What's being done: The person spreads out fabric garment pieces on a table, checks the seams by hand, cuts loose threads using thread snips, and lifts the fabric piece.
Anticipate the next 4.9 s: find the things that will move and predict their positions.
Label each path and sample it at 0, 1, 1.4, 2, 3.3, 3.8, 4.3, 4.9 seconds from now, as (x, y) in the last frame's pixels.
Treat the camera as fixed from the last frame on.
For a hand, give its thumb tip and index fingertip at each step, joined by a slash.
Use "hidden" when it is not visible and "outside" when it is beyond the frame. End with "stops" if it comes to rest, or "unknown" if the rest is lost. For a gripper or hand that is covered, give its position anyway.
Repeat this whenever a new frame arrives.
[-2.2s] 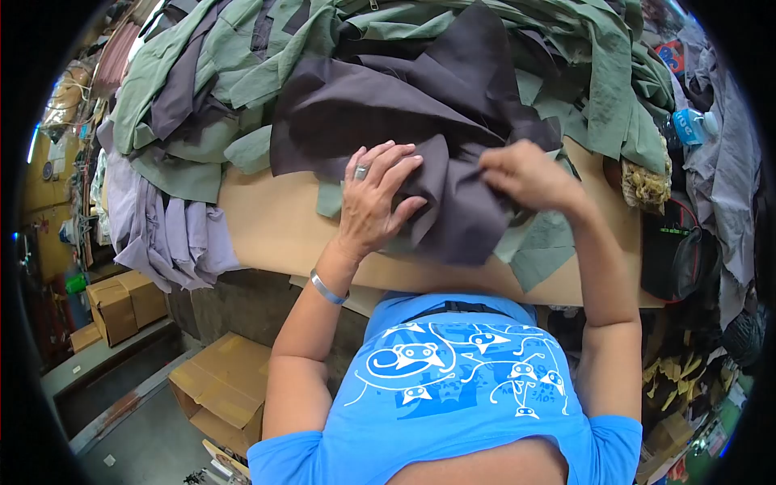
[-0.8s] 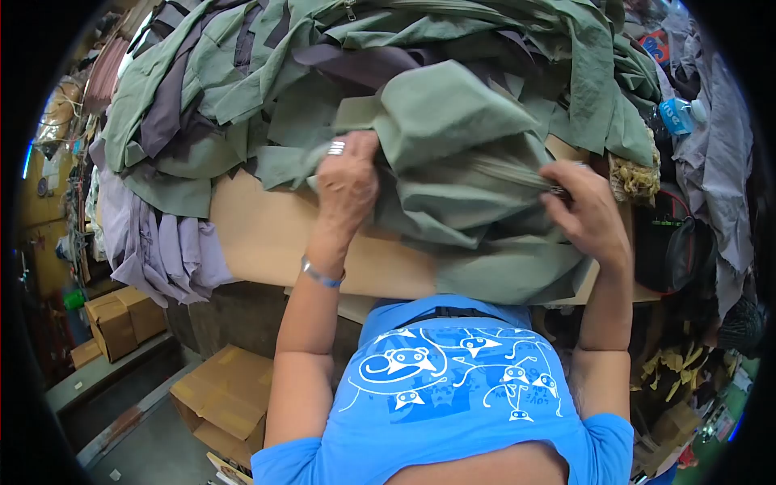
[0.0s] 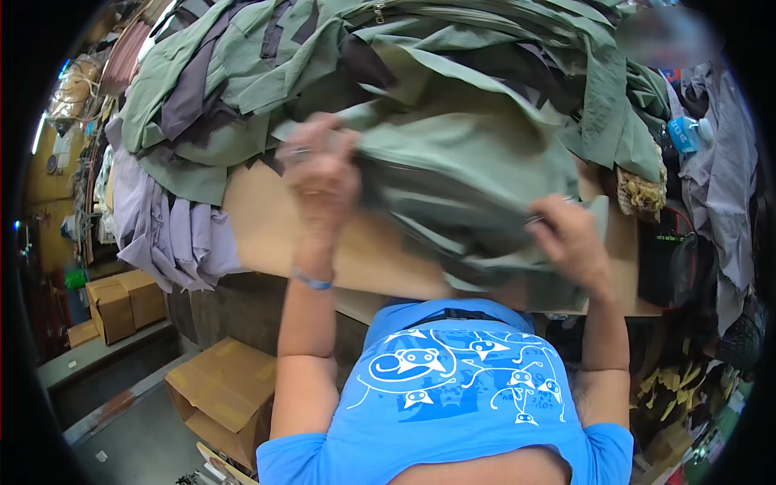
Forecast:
green garment with dark purple lining: (455, 164) (350, 164) (361, 151) (333, 174) (383, 149) (363, 164) (367, 166) (361, 160)
left hand: (339, 150)/(352, 138) (419, 236)/(420, 196) (347, 212)/(364, 187) (288, 81)/(296, 46) (443, 171)/(454, 164) (433, 202)/(442, 188) (437, 209)/(451, 197) (411, 166)/(408, 147)
right hand: (533, 230)/(532, 214) (496, 156)/(492, 143) (553, 131)/(549, 123) (490, 173)/(489, 171) (519, 205)/(522, 203) (477, 166)/(474, 150) (476, 174)/(480, 168) (475, 172)/(481, 170)

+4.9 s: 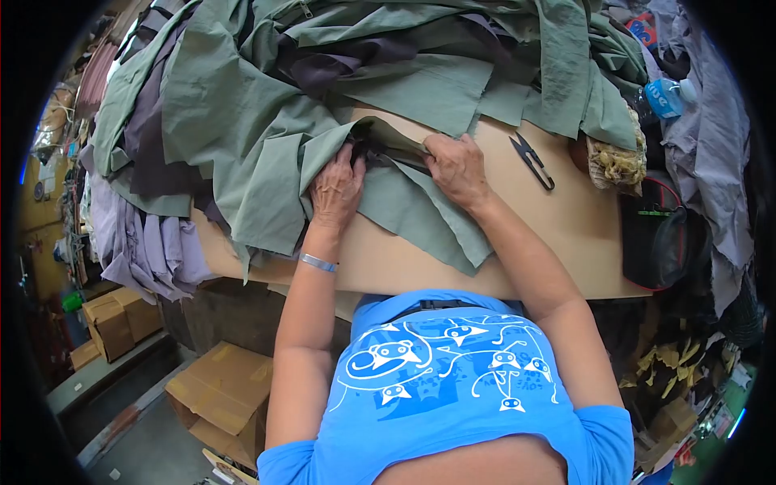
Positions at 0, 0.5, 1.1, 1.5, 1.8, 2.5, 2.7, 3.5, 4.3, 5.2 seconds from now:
green garment with dark purple lining: (303, 158) (295, 140) (333, 155) (348, 157) (350, 158) (347, 156) (350, 154) (349, 156) stops
left hand: (356, 157)/(351, 139) (340, 151)/(340, 139) (426, 235)/(440, 222) (449, 244)/(462, 229) (442, 248)/(463, 232) (434, 237)/(439, 227) (450, 238)/(446, 231) (450, 236)/(447, 230) (447, 234)/(446, 228) (435, 239)/(455, 226)
right hand: (425, 156)/(430, 153) (404, 125)/(402, 124) (460, 198)/(454, 160) (493, 195)/(496, 158) (494, 197)/(494, 162) (488, 187)/(482, 157) (484, 200)/(477, 182) (464, 231)/(467, 227) stops

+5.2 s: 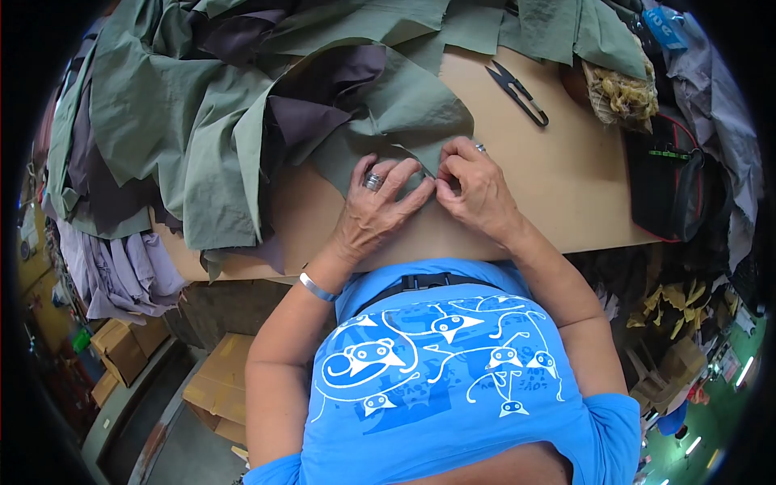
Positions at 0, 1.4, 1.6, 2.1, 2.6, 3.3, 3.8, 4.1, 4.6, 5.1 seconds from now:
left hand: (410, 200)/(431, 181) (413, 196)/(424, 184) (406, 200)/(426, 187) (408, 201)/(427, 184) (407, 206)/(432, 182) (411, 208)/(439, 183) (413, 223)/(443, 196) (406, 222)/(435, 200) (408, 202)/(434, 187) (411, 197)/(435, 169)
right hand: (442, 182)/(448, 179) (459, 151)/(467, 126) (454, 154)/(459, 126) (464, 148)/(466, 132) (465, 148)/(459, 119) (468, 145)/(459, 115) (470, 145)/(457, 113) (470, 141)/(465, 116) (457, 130)/(463, 120) (461, 131)/(467, 122)

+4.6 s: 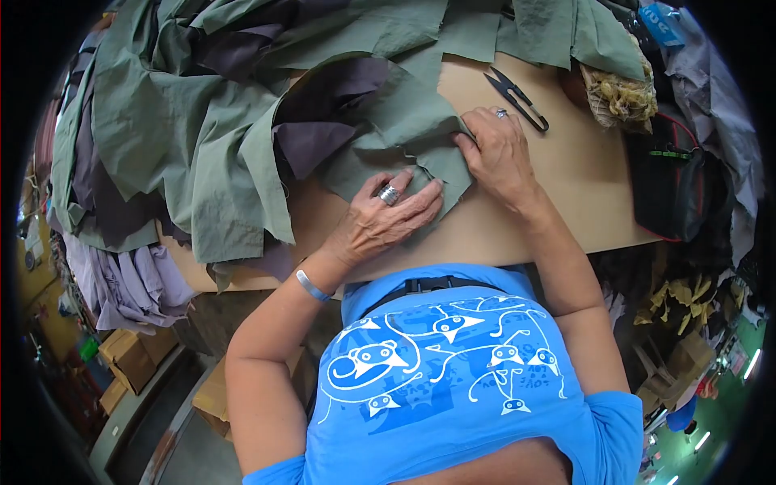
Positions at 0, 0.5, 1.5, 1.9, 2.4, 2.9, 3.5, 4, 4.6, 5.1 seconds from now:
left hand: (412, 212)/(437, 196) (415, 207)/(438, 179) (411, 199)/(427, 170) (420, 215)/(441, 192) (421, 204)/(434, 181) (425, 203)/(443, 186) (431, 214)/(455, 203) (405, 192)/(419, 172) (402, 204)/(423, 184) (407, 188)/(420, 177)
right hand: (457, 138)/(463, 128) (462, 140)/(468, 130) (453, 132)/(466, 124) (466, 131)/(487, 127) (447, 134)/(465, 124) (450, 130)/(463, 122) (447, 126)/(464, 119) (448, 126)/(455, 116) (435, 126)/(458, 121) (439, 127)/(449, 119)

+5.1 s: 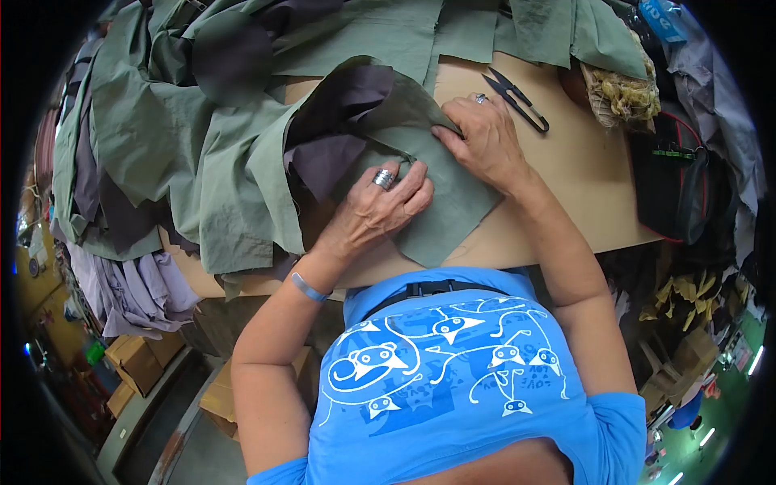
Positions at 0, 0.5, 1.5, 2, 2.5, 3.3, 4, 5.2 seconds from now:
left hand: (406, 193)/(419, 183) (404, 204)/(430, 177) (408, 204)/(425, 175) (412, 206)/(431, 183) (387, 197)/(409, 180) (393, 197)/(416, 185) (392, 201)/(420, 190) (380, 195)/(401, 173)
right hand: (437, 131)/(448, 123) (441, 140)/(453, 128) (448, 160)/(435, 101) (478, 209)/(431, 168) (427, 127)/(412, 70) (436, 115)/(406, 64) (422, 108)/(397, 47) (422, 107)/(389, 56)

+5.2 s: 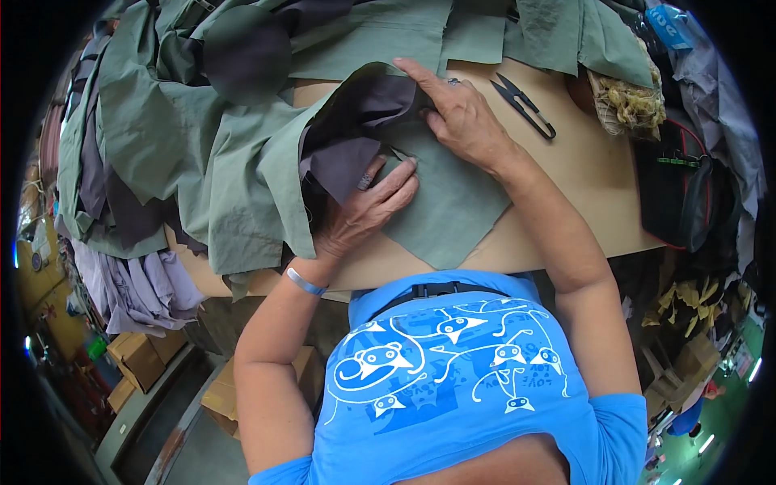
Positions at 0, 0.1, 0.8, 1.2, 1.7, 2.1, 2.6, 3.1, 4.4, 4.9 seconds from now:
green garment with dark purple lining: (301, 148) (300, 149) (296, 152) (298, 148) (298, 149) (305, 152) (306, 158) (309, 157) (310, 165) (302, 157)
left hand: (388, 199)/(409, 177) (389, 200)/(410, 179) (392, 198)/(406, 182) (384, 187)/(399, 171) (392, 192)/(407, 176) (384, 194)/(401, 179) (382, 198)/(400, 179) (387, 199)/(404, 182) (385, 205)/(401, 189) (374, 182)/(373, 151)
right hand: (430, 112)/(399, 61) (430, 112)/(399, 60) (431, 111)/(398, 61) (431, 108)/(400, 58) (420, 137)/(399, 63) (470, 190)/(422, 132) (423, 119)/(388, 61) (423, 108)/(382, 61) (420, 111)/(370, 69) (417, 118)/(370, 77)

